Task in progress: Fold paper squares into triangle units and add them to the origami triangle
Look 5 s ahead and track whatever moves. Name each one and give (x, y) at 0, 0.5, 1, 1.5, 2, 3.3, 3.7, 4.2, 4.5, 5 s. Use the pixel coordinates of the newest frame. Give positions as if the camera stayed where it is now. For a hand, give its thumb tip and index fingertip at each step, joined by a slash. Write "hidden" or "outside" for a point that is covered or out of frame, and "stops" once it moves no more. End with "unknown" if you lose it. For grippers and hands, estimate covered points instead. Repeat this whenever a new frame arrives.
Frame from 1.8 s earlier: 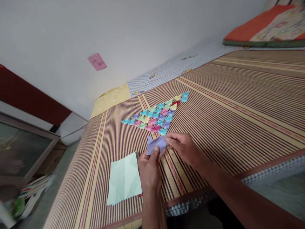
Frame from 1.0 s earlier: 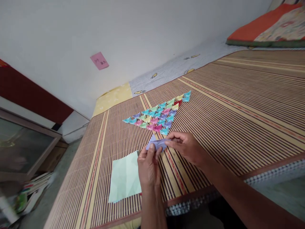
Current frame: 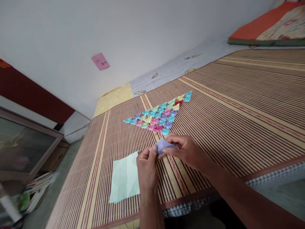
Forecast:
purple origami paper: (163, 147) (155, 152) (157, 153) (160, 146) (161, 146) (166, 152) (164, 150) (171, 153) (164, 147) (157, 146)
left hand: (156, 145)/(160, 149) (148, 147)/(144, 141) (151, 146)/(153, 142) (154, 144)/(157, 140) (163, 144)/(160, 140) (165, 147)/(162, 148) (161, 146)/(158, 149) (165, 148)/(165, 154) (160, 146)/(159, 151) (154, 146)/(152, 150)
right hand: (162, 148)/(164, 151) (161, 155)/(155, 158) (161, 159)/(156, 160) (164, 146)/(166, 151) (165, 144)/(167, 149) (166, 146)/(167, 140) (163, 147)/(171, 152) (172, 133)/(180, 147) (161, 152)/(170, 161) (162, 160)/(169, 161)

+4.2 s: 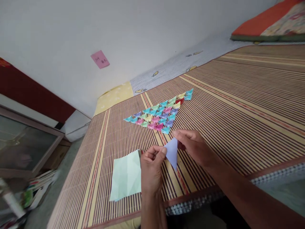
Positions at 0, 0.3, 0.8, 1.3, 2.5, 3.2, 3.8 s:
purple origami paper: (172, 152) (164, 145) (158, 145) (171, 146) (163, 146) (163, 144) (170, 149)
left hand: (166, 147)/(165, 152) (160, 144)/(160, 149) (154, 144)/(153, 149) (169, 145)/(168, 149) (161, 145)/(160, 146) (160, 144)/(158, 147) (163, 142)/(168, 142)
right hand: (173, 132)/(181, 145) (162, 150)/(171, 159) (162, 159)/(170, 160) (167, 140)/(176, 148) (166, 145)/(163, 144) (167, 143)/(165, 146) (170, 147)/(161, 146)

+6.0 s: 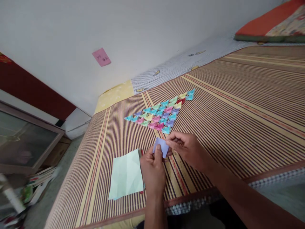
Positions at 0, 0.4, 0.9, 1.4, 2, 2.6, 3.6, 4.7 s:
purple origami paper: (162, 147) (163, 147) (172, 153) (171, 152) (170, 150) (154, 148) (159, 147) (158, 145)
left hand: (161, 144)/(167, 152) (162, 143)/(168, 151) (167, 144)/(175, 156) (163, 145)/(166, 153) (170, 153)/(164, 139) (157, 146)/(157, 146) (163, 145)/(163, 151) (157, 143)/(160, 142)
right hand: (166, 141)/(167, 145) (168, 139)/(170, 148) (166, 141)/(168, 147) (165, 141)/(167, 147) (166, 137)/(165, 143) (164, 151)/(156, 143) (165, 152)/(157, 148) (166, 148)/(157, 143)

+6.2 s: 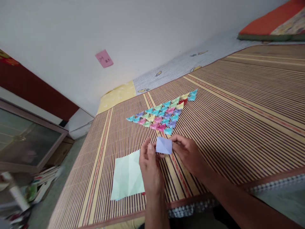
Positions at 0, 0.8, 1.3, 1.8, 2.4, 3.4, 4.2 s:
purple origami paper: (164, 146) (162, 144) (164, 150) (166, 151) (164, 156) (164, 146) (163, 144)
left hand: (152, 143)/(153, 140) (161, 146)/(156, 143) (158, 145)/(158, 148) (161, 146)/(159, 149) (161, 147)/(161, 151) (159, 146)/(159, 149) (160, 146)/(161, 142)
right hand: (169, 142)/(167, 146) (168, 145)/(165, 146) (167, 143)/(168, 150) (169, 144)/(171, 150) (167, 148)/(167, 147) (164, 151)/(168, 154) (170, 144)/(166, 145)

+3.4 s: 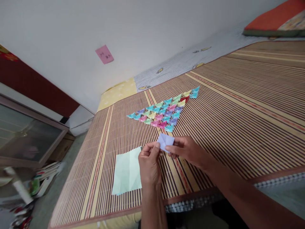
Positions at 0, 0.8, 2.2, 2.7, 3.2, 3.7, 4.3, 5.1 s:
purple origami paper: (165, 142) (164, 140) (165, 142) (166, 146) (165, 149) (169, 142) (168, 143) (163, 146)
left hand: (161, 143)/(160, 146) (161, 143)/(162, 139) (162, 143)/(160, 146) (165, 144)/(162, 143) (161, 144)/(160, 150) (168, 143)/(168, 150) (172, 145)/(171, 152) (162, 144)/(163, 144)
right hand: (165, 147)/(168, 150) (172, 141)/(167, 142) (168, 143)/(172, 148) (168, 146)/(169, 144) (171, 140)/(176, 153) (170, 138)/(175, 148) (168, 140)/(174, 149) (165, 149)/(162, 143)

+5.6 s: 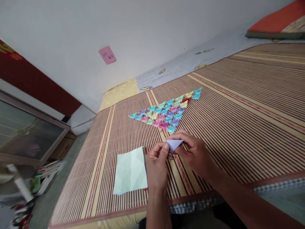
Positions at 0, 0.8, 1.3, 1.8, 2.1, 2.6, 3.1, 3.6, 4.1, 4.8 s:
purple origami paper: (173, 144) (165, 145) (171, 144) (172, 150) (166, 147) (169, 143) (168, 146) (168, 146) (165, 144) (170, 150)
left hand: (169, 143)/(173, 149) (171, 145)/(166, 141) (170, 143)/(171, 147) (168, 143)/(171, 146) (160, 143)/(161, 147) (165, 143)/(165, 145) (167, 142)/(168, 148) (164, 144)/(167, 155) (164, 142)/(165, 150) (165, 143)/(166, 150)
right hand: (176, 146)/(168, 142) (173, 144)/(169, 143) (173, 140)/(175, 143) (170, 148)/(174, 148) (171, 142)/(176, 147) (170, 141)/(172, 144) (172, 142)/(174, 145) (170, 143)/(171, 150) (170, 142)/(172, 151) (170, 144)/(168, 144)

